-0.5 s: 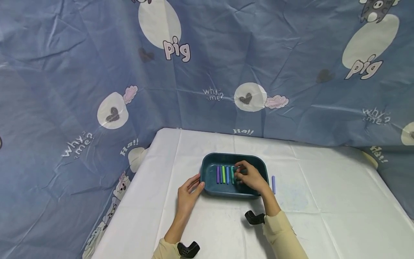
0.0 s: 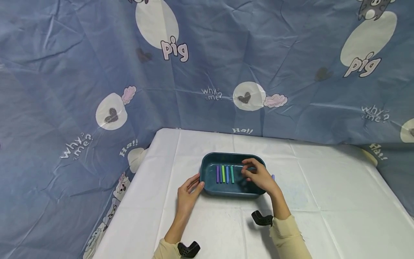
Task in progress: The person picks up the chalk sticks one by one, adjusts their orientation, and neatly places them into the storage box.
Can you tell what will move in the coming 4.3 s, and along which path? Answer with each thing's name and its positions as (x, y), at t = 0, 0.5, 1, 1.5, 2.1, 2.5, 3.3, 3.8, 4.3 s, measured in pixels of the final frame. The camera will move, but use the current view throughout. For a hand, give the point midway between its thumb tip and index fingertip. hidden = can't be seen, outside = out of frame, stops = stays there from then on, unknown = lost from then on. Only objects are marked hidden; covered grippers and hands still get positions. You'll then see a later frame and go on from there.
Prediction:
light purple chalk stick: (274, 180) (274, 180) (274, 180) (274, 180) (274, 181) (272, 179) (273, 168) (267, 166) (257, 165)
right hand: (238, 166) (245, 164) (253, 164) (264, 164) (268, 174) (267, 177) (270, 163) (262, 161) (253, 160)

